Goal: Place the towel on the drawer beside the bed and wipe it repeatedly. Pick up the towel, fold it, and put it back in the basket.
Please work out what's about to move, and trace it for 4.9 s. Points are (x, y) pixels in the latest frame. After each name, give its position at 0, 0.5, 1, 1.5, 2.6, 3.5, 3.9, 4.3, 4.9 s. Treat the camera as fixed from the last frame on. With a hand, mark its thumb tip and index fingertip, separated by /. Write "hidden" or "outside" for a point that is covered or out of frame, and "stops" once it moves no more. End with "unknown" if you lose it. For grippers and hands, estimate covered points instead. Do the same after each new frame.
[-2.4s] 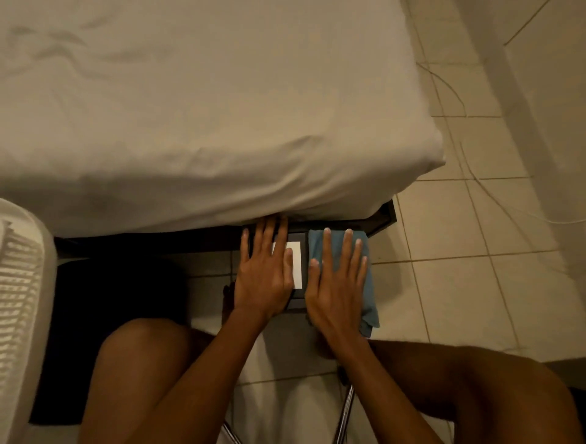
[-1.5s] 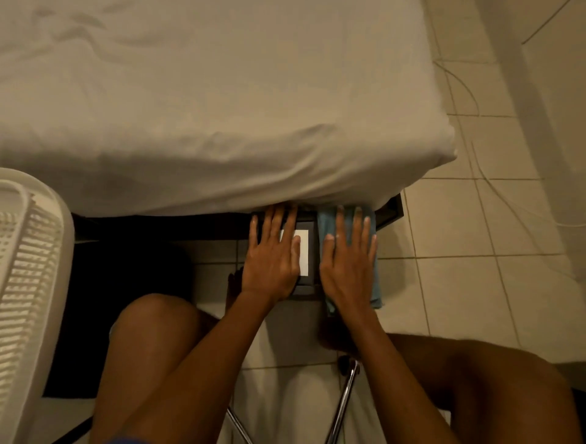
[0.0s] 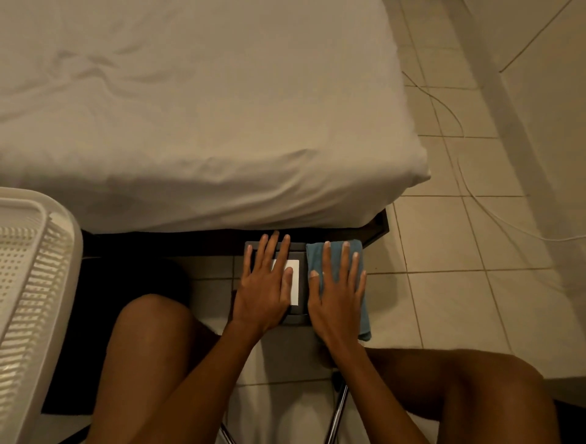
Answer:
folded blue towel: (338, 288) (341, 289) (337, 292) (339, 278) (337, 288) (337, 276) (332, 283) (333, 285) (350, 289)
left hand: (288, 268)/(282, 237) (289, 263)/(283, 233) (288, 262)/(281, 232) (288, 261)/(282, 231) (289, 261)/(282, 231) (287, 261)/(282, 232) (288, 260)/(283, 232) (312, 251)/(300, 234) (318, 248)/(320, 239)
right hand: (315, 274)/(332, 247) (322, 271)/(341, 247) (311, 276)/(331, 251) (319, 255)/(338, 232) (311, 277)/(324, 247) (314, 260)/(324, 232) (332, 259)/(340, 234) (353, 257)/(350, 248) (389, 252)/(388, 251)

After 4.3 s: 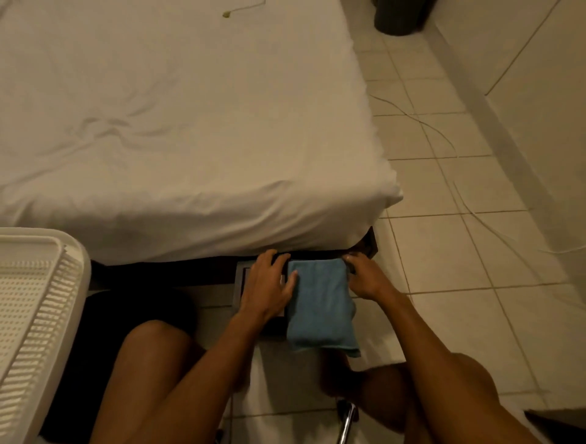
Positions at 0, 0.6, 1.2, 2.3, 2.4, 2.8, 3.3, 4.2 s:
folded blue towel: (320, 305) (330, 306) (319, 242) outside outside outside outside outside
left hand: (295, 272)/(286, 257) (297, 268)/(300, 260) (232, 182)/(243, 176) outside outside outside outside outside
right hand: (340, 277)/(338, 269) (366, 269)/(366, 268) (399, 204)/(394, 204) outside outside outside outside outside

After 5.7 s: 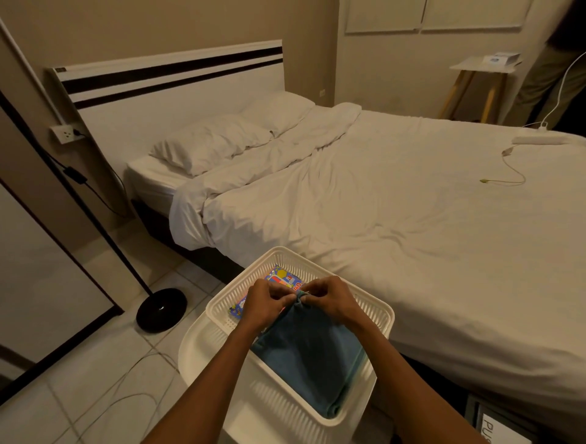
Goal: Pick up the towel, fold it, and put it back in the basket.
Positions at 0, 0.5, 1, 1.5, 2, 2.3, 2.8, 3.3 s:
folded blue towel: (309, 352) (320, 351) (323, 342) (315, 323) (312, 306) (300, 290) (315, 333) (319, 342)
left hand: (295, 297)/(295, 292) (285, 315)/(287, 312) (283, 323)/(277, 317) (277, 320)/(262, 318) (267, 295)/(264, 289) (266, 274)/(264, 265) (317, 394)/(320, 383) (327, 402)/(329, 397)
right hand: (302, 300)/(300, 292) (311, 294)/(312, 292) (322, 288)/(320, 282) (336, 274)/(335, 272) (349, 265)/(348, 259) (344, 247)/(340, 242) (368, 318)/(362, 320) (377, 327)/(370, 327)

